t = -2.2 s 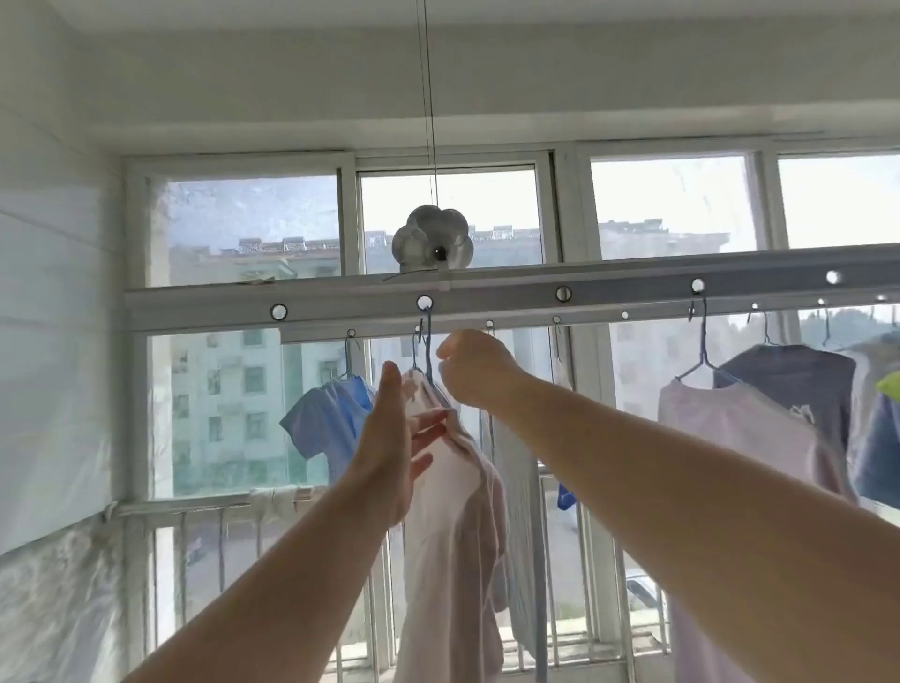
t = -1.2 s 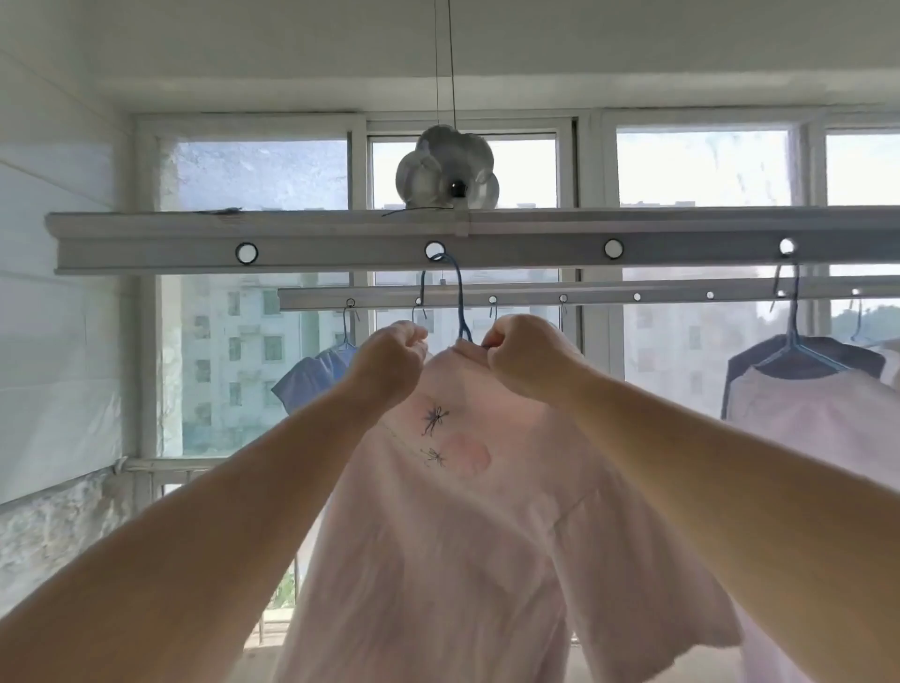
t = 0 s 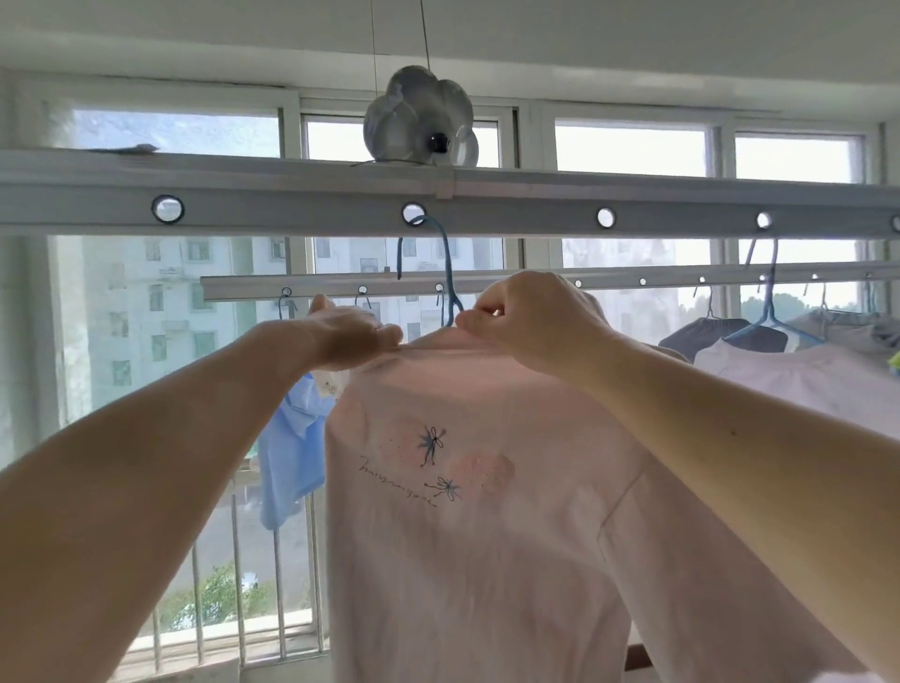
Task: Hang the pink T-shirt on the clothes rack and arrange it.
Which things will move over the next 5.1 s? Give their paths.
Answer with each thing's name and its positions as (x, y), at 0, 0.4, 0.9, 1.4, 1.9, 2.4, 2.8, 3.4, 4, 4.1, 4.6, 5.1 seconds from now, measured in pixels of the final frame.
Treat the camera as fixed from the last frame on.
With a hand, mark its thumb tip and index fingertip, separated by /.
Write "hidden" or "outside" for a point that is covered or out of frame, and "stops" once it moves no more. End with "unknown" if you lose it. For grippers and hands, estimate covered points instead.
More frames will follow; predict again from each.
pale pink T-shirt with flower print: (485, 514) (445, 532) (447, 528) (448, 521) (473, 523) (491, 514) (423, 555) (394, 561) (451, 560) (448, 560) (410, 567) (385, 561)
blue wire hanger: (451, 303) (429, 317) (419, 312) (421, 311) (398, 312) (389, 311) (363, 321) (368, 324) (400, 324) (402, 320) (379, 330) (339, 318)
left hand: (391, 322)/(376, 362) (370, 343)/(339, 364) (325, 334)/(341, 327) (329, 340)/(354, 319) (355, 377)/(358, 376) (335, 382)/(335, 382) (279, 370)/(294, 368) (228, 348)/(238, 332) (248, 405)/(261, 405) (222, 403)/(246, 405) (351, 363)/(366, 317) (362, 362)/(388, 327)
right hand: (460, 305)/(483, 333) (436, 303)/(451, 324) (428, 301)/(444, 328) (434, 303)/(440, 328) (396, 369)/(374, 368) (314, 480)/(318, 482) (284, 579)/(309, 564) (371, 320)/(369, 298) (410, 314)/(411, 293) (410, 317)/(411, 295) (454, 374)/(461, 371) (436, 378)/(453, 414)

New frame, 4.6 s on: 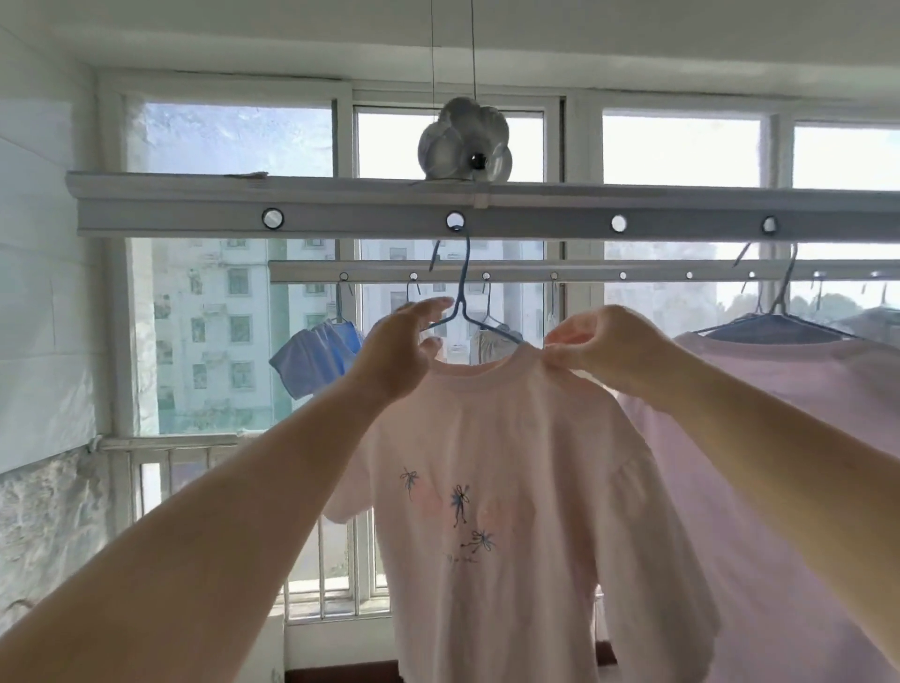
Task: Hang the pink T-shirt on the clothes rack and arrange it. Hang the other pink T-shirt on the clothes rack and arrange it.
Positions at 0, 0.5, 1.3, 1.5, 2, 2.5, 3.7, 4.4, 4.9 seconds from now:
pale pink T-shirt with flower print: (492, 514) (466, 510) (474, 498) (498, 520) (551, 521) (617, 377) stops
pink T-shirt with mesh neck panel: (766, 514) (766, 514) (766, 514) (766, 514) (766, 514) (820, 511) (756, 471) (761, 447) (761, 464)
blue wire hanger: (461, 310) (424, 299) (438, 297) (451, 295) (480, 307) (520, 324) stops
blue wire hanger: (778, 310) (778, 310) (778, 310) (778, 310) (778, 310) (819, 319) (775, 315) (786, 311) (788, 313)
left hand: (437, 338)/(449, 298) (442, 338)/(464, 308) (462, 341)/(466, 348) (486, 335)/(492, 326) (523, 328)/(545, 324) (647, 319)/(656, 314) (619, 366)/(620, 378) (647, 308)/(647, 312) (664, 338)/(665, 335)
right hand: (534, 349)/(538, 348) (513, 353)/(528, 386) (504, 317)/(490, 323) (508, 372)/(514, 364) (585, 360)/(605, 386) (762, 336)/(752, 318) (753, 307)/(748, 328) (762, 307)/(764, 333) (761, 309)/(759, 331)

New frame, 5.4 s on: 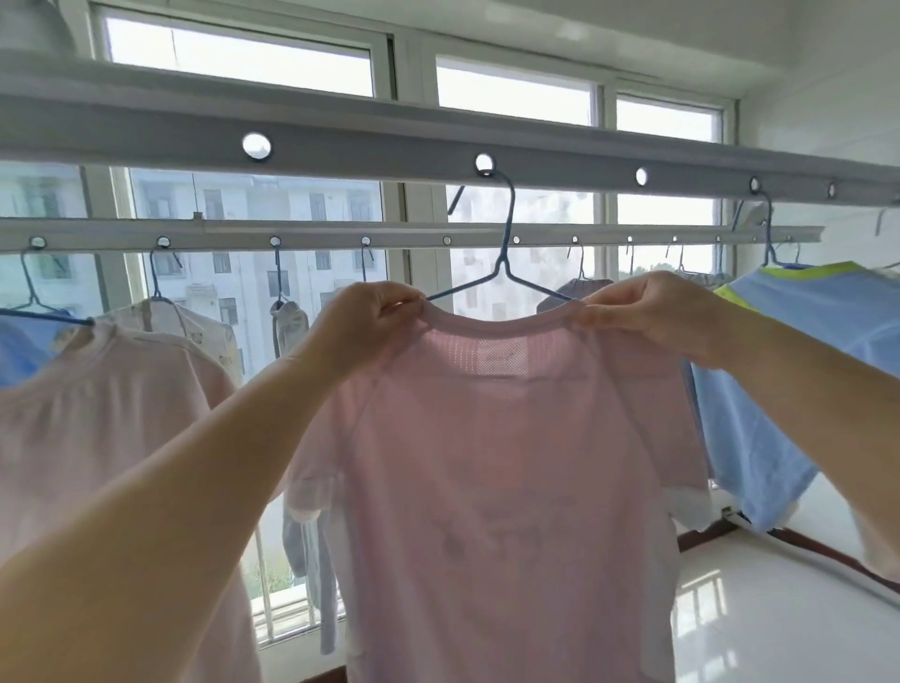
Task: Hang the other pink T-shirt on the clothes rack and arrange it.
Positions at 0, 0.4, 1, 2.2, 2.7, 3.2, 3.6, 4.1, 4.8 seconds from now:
pink T-shirt with mesh neck panel: (506, 500) (508, 486) (515, 492) (538, 465) (564, 449) (491, 484) (343, 477) (315, 454) (375, 441)
blue wire hanger: (502, 269) (497, 266) (510, 268) (544, 239) (581, 211) (400, 269) (284, 247) (274, 245) (341, 254)
left hand: (421, 308)/(430, 301) (418, 305)/(423, 298) (430, 310)/(434, 298) (509, 306)/(479, 247) (546, 290)/(525, 221) (391, 297)/(373, 234) (259, 272)/(251, 233) (245, 276)/(245, 235) (319, 275)/(326, 236)
right hand: (570, 314)/(565, 319) (595, 273)/(596, 283) (536, 297)/(530, 302) (574, 256)/(565, 262) (607, 237)/(596, 239) (435, 313)/(414, 303) (305, 293)/(288, 280) (283, 292)/(265, 287) (351, 297)/(333, 289)

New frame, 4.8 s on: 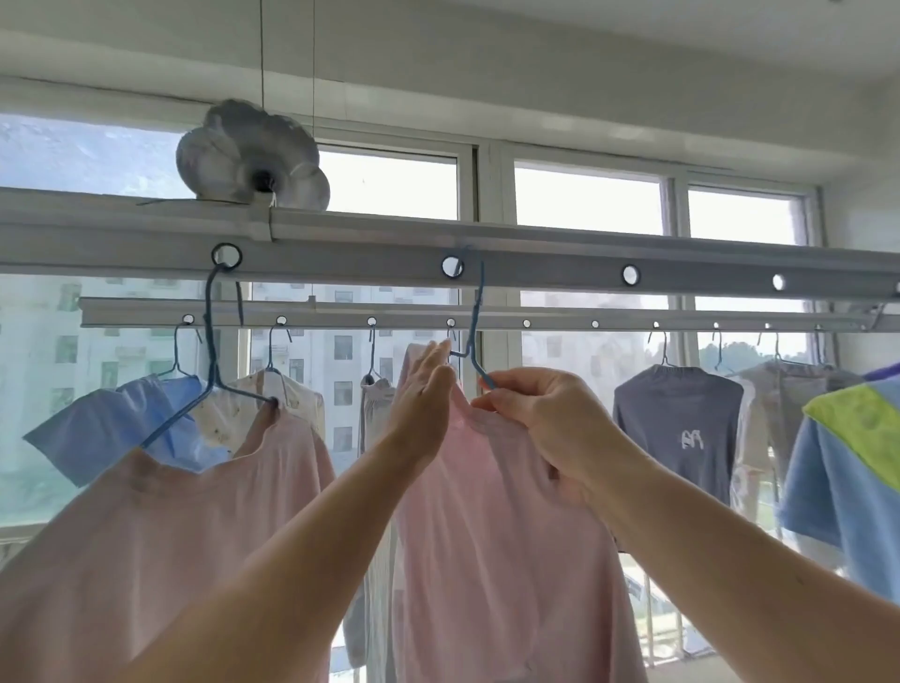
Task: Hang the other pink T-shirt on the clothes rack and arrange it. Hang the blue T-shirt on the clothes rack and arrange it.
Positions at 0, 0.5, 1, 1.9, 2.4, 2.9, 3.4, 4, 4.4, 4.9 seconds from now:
pink T-shirt with mesh neck panel: (499, 542) (504, 610) (466, 524) stops
blue T-shirt with green patch: (851, 472) (851, 472) (851, 472) outside outside outside outside outside outside outside
blue wire hanger: (471, 352) (442, 379) (454, 392) stops
left hand: (446, 369)/(451, 332) (586, 392)/(600, 330) (883, 425)/outside (890, 411)/(896, 393) (863, 441)/(874, 427) outside (894, 557)/(843, 578) (867, 560)/outside (855, 533)/(848, 530) (809, 511)/(800, 513)
right hand: (481, 393)/(469, 387) (540, 401)/(544, 416) (849, 454)/(839, 472) outside outside outside outside outside outside outside

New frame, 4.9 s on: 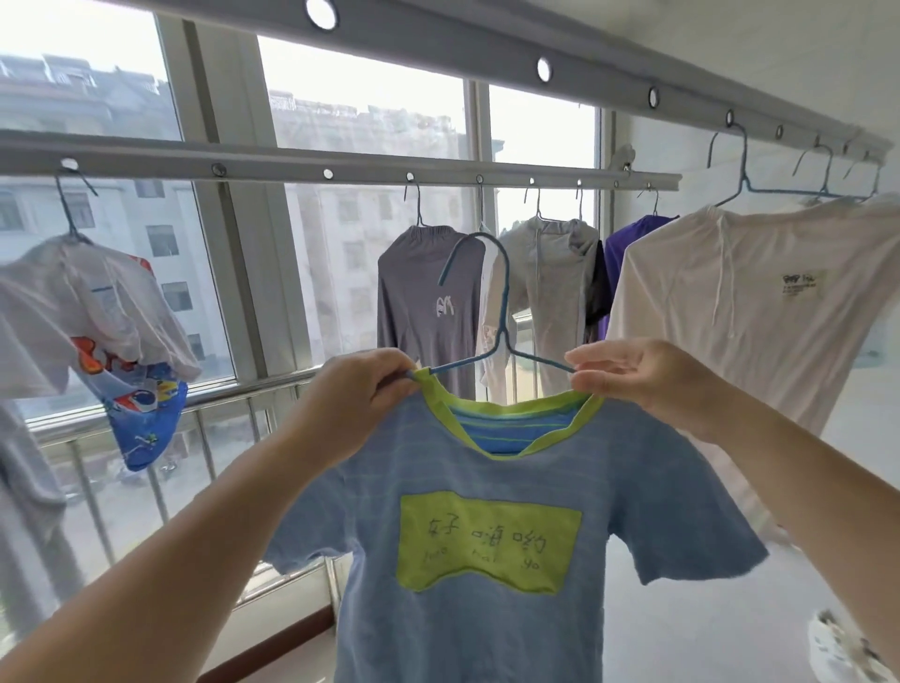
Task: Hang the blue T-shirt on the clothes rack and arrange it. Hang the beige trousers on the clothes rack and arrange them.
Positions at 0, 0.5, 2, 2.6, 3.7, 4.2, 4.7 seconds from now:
blue T-shirt with green patch: (485, 542) (439, 488) (190, 444) (137, 469) hidden hidden hidden
beige drawstring trousers: (752, 338) (752, 338) (752, 338) (752, 338) (719, 322) (708, 302) (710, 299)
blue wire hanger: (502, 346) (409, 294) outside outside hidden hidden hidden
left hand: (416, 375)/(412, 379) (325, 349)/(329, 350) (87, 256)/outside (541, 253)/(520, 196) (681, 197)/(686, 188) (715, 202)/(723, 218) (701, 207)/(708, 232)
right hand: (573, 385)/(558, 362) (515, 349)/(500, 323) (222, 258)/(239, 242) (523, 256)/(501, 302) (769, 176)/(761, 169) (719, 179)/(743, 195) (742, 178)/(755, 197)

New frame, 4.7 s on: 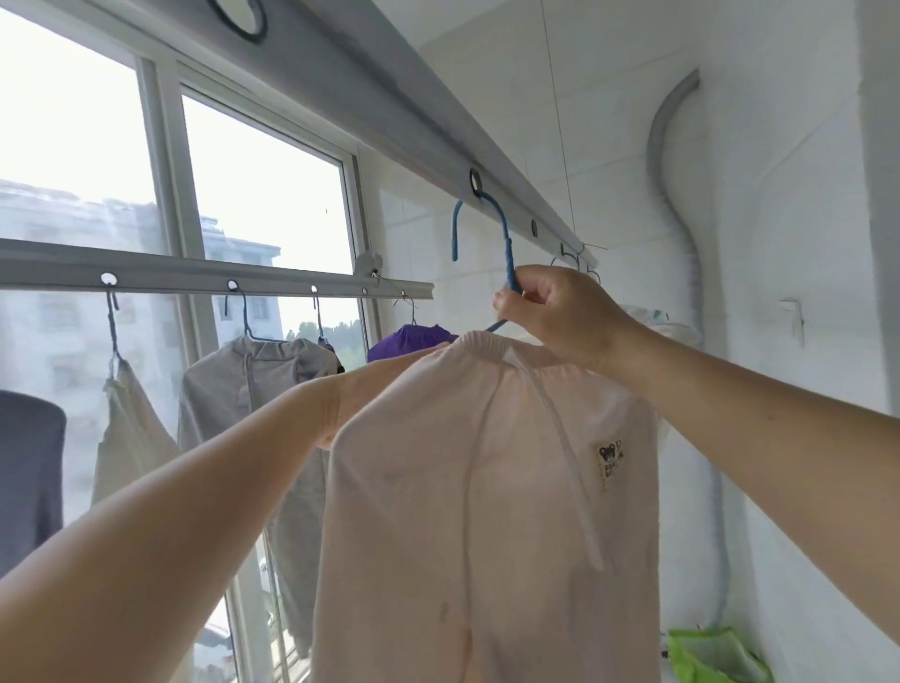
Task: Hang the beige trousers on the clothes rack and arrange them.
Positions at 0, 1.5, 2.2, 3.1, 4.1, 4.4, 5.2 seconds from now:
beige drawstring trousers: (492, 514) (491, 527) (508, 551) (513, 516) (493, 603) hidden hidden
blue wire hanger: (512, 289) (469, 307) (495, 312) (524, 273) (440, 305) hidden hidden
left hand: (447, 333)/(465, 372) (405, 361)/(390, 352) (409, 338)/(418, 341) (423, 297)/(431, 309) (270, 359)/(288, 347) outside unknown
right hand: (494, 289)/(519, 320) (447, 300)/(458, 328) (557, 343)/(573, 369) (584, 325)/(572, 326) (482, 384)/(455, 408) (64, 667)/outside unknown

